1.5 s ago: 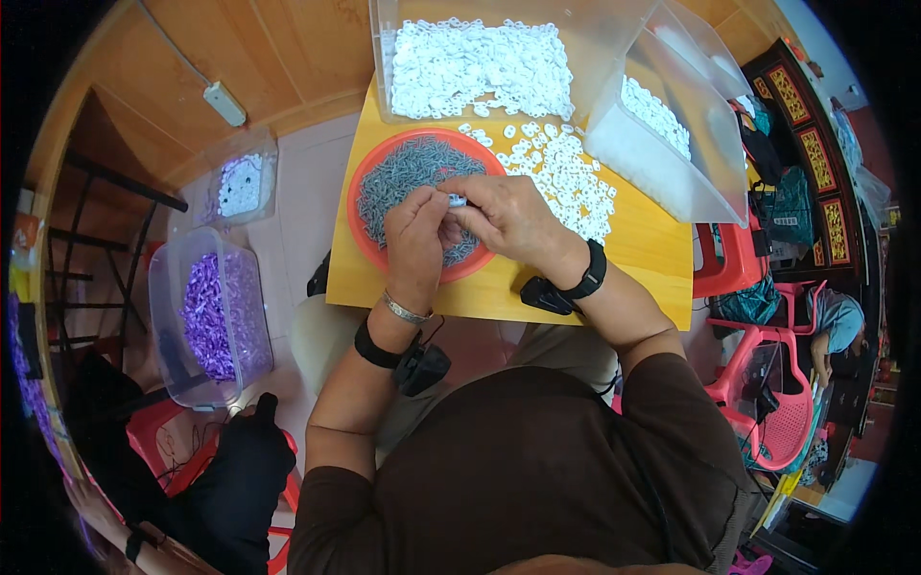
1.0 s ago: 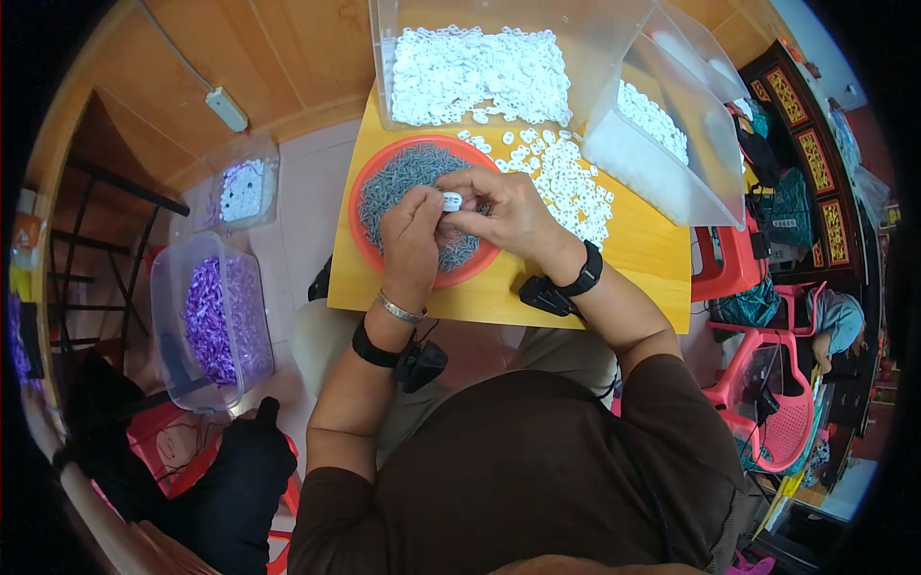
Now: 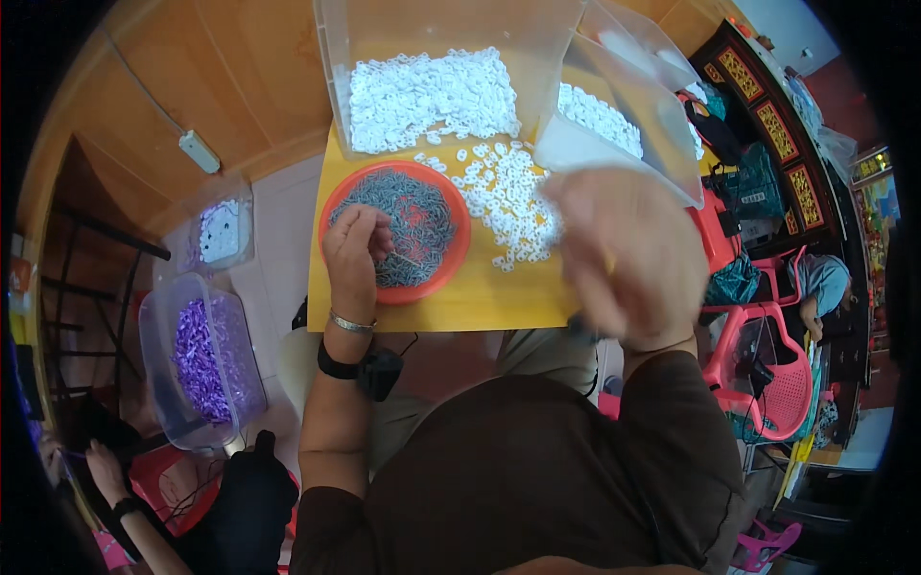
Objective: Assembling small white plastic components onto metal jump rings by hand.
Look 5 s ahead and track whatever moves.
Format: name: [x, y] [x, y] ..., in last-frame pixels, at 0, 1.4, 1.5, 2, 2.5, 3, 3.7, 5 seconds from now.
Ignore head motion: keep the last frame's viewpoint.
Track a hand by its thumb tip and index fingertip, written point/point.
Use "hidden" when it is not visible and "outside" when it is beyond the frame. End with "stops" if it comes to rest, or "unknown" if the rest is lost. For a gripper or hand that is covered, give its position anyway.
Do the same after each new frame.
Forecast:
left hand: [355, 219]/[371, 231] [341, 216]/[358, 227] [343, 216]/[360, 228] [353, 215]/[371, 225] [357, 223]/[377, 228] [364, 221]/[376, 230] [361, 220]/[372, 229] [377, 241]/[381, 248]
right hand: [542, 234]/[537, 204] [429, 143]/[429, 140] [432, 140]/[432, 137] [425, 151]/[427, 146] [382, 230]/[372, 221] [390, 227]/[380, 216] [390, 234]/[392, 227] [389, 230]/[386, 225]

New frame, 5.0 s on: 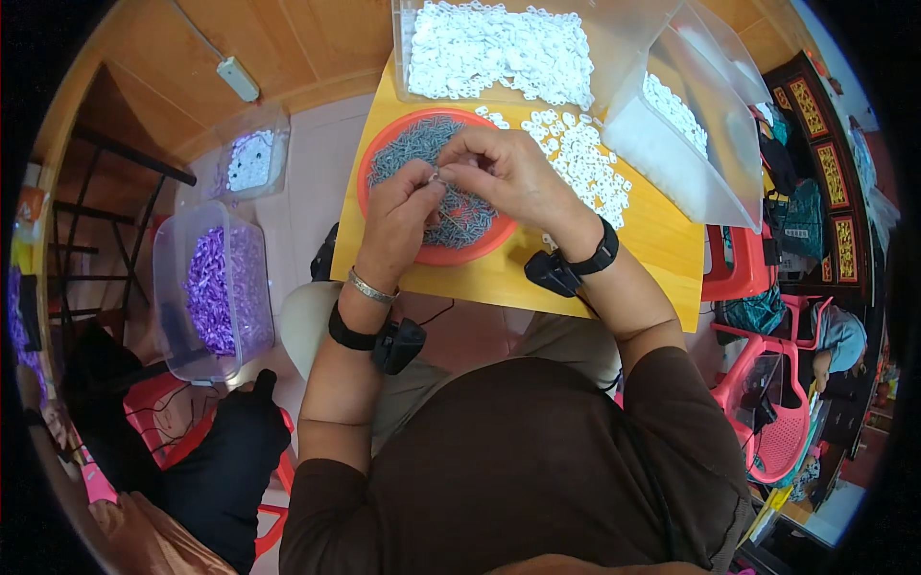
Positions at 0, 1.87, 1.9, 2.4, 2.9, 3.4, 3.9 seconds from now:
left hand: [438, 185]/[440, 194] [422, 179]/[424, 194] stops
right hand: [454, 177]/[452, 170] [465, 182]/[469, 175] [467, 182]/[471, 175] [463, 196]/[464, 187] [461, 175]/[464, 172] [463, 165]/[448, 158] [461, 207]/[458, 198]

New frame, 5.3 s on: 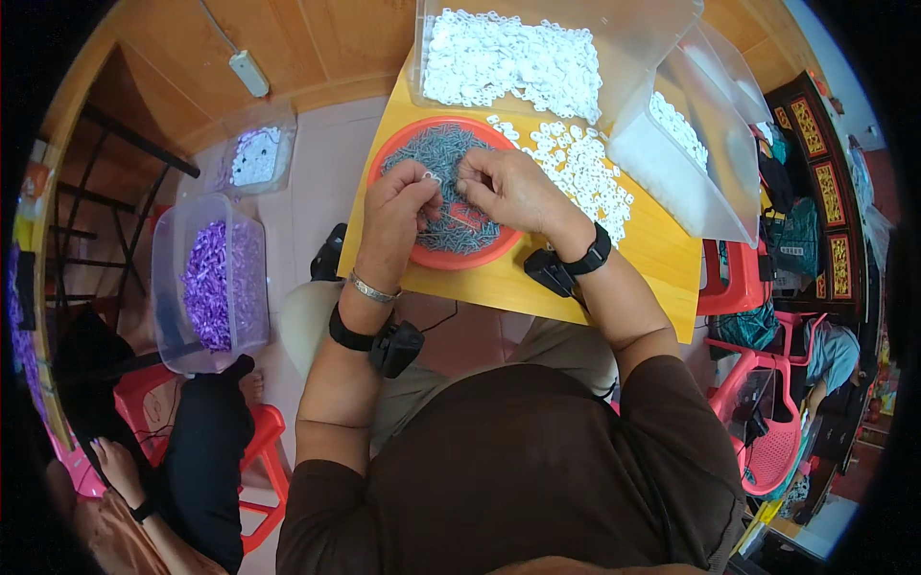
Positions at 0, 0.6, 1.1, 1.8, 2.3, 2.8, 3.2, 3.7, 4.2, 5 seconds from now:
small white plastic base piece: [433, 177] [439, 181] [439, 179] [447, 184] [439, 179] [445, 178] [451, 179] [454, 182] stops
left hand: [430, 181]/[434, 192] [437, 186]/[442, 198] [437, 182]/[442, 193] [444, 188]/[447, 198] [438, 183]/[442, 195] [442, 183]/[449, 192] [449, 184]/[451, 197] [452, 188]/[452, 201] [453, 191]/[453, 204] [458, 198]/[449, 206]
right hand: [467, 188]/[475, 185] [459, 193]/[467, 192] [458, 195]/[460, 192] [463, 192]/[456, 184] [460, 191]/[460, 188] [466, 164]/[461, 164] [464, 164]/[462, 169] [464, 165]/[464, 176] [461, 170]/[464, 182] [463, 184]/[474, 192]

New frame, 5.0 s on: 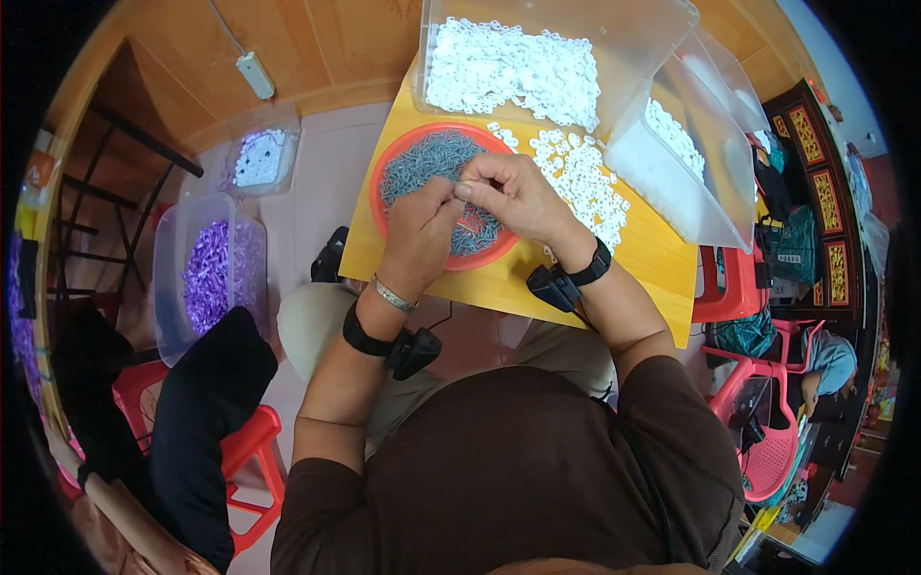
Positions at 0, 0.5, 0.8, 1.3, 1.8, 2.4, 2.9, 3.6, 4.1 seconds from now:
small white plastic base piece: [456, 190] [434, 179] [436, 176] [442, 181] [452, 179] [461, 169] [469, 176] [473, 185] [472, 184]
white oval plastic cap: hidden hidden hidden hidden [501, 143] [475, 179] [486, 158] [478, 171] [471, 177]
left hand: [457, 201]/[448, 209] [436, 184]/[429, 203] [434, 183]/[430, 199] [442, 188]/[437, 205] [448, 183]/[450, 198] [456, 172]/[468, 182] [467, 180]/[470, 192] [473, 191]/[473, 202] [469, 192]/[472, 205]
right hand: [462, 188]/[472, 196] [542, 130]/[544, 130] [538, 140]/[538, 134] [535, 149]/[540, 145] [510, 147]/[504, 138] [488, 185]/[473, 168] [494, 155]/[485, 150] [486, 170]/[478, 162] [481, 179]/[472, 173]

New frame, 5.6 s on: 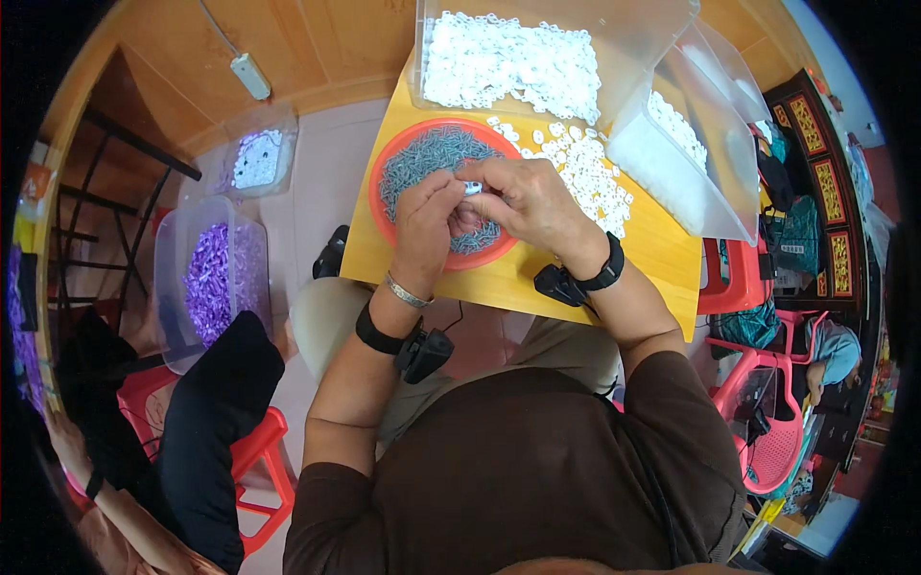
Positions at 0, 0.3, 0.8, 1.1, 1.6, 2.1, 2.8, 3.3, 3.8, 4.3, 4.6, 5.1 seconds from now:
small white plastic base piece: [472, 188] [477, 185] [686, 85] hidden hidden hidden hidden hidden hidden hidden hidden hidden
white oval plastic cap: [472, 187] [477, 184] [686, 85] hidden hidden hidden hidden hidden hidden hidden hidden hidden
small white plastic base piece: hidden hidden hidden hidden hidden hidden hidden hidden [466, 164] [470, 181] [451, 178] [434, 165]
small white plastic piece: hidden hidden hidden hidden hidden hidden [533, 137] [513, 150] [485, 170] hidden hidden hidden
left hand: [457, 181]/[470, 197] [459, 178]/[472, 197] [431, 165]/[448, 183] [433, 165]/[448, 182] [415, 156]/[432, 172] [431, 163]/[445, 179] [448, 166]/[461, 180] [476, 180]/[483, 191] [457, 165]/[464, 180] [461, 174]/[469, 186] [444, 180]/[455, 191] [434, 173]/[444, 188]
right hand: [469, 202]/[468, 182] [471, 198]/[470, 181] [671, 89]/[683, 78] [571, 116]/[569, 106] [499, 126]/[492, 119] [533, 152]/[534, 144] [540, 143]/[533, 135] [491, 185]/[483, 174] [495, 173]/[490, 166] [466, 165]/[469, 165] [442, 168]/[447, 162] [461, 181]/[464, 179]

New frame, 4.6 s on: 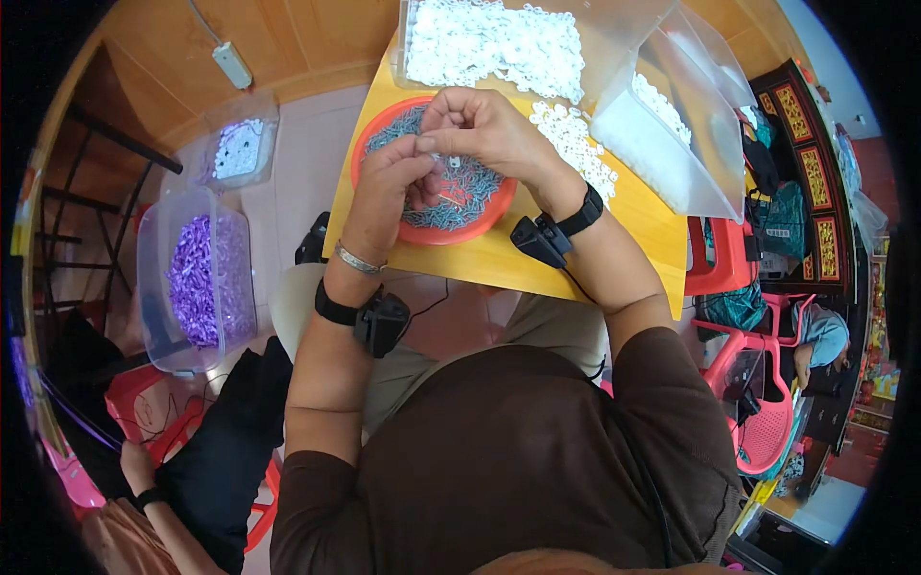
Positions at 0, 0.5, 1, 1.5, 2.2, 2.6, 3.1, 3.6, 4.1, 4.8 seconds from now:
small white plastic base piece: [433, 155] [415, 143] [399, 139] [414, 142] [438, 148] [445, 150] [443, 154] [445, 154] [448, 157] hidden
left hand: [426, 157]/[437, 168] [416, 150]/[426, 165] [403, 143]/[410, 156] [413, 147]/[422, 159] [434, 152]/[443, 167] [445, 154]/[450, 170] [448, 160]/[453, 175] [448, 159]/[455, 173] [448, 164]/[457, 177] [449, 172]/[451, 187]
right hand: [424, 145]/[428, 139] [443, 159]/[446, 157] [447, 190]/[450, 188] [457, 163]/[455, 159] [459, 136]/[452, 138] [454, 136]/[451, 142] [450, 144]/[451, 150] [452, 142]/[452, 145] [456, 148]/[457, 153] [450, 162]/[463, 166]

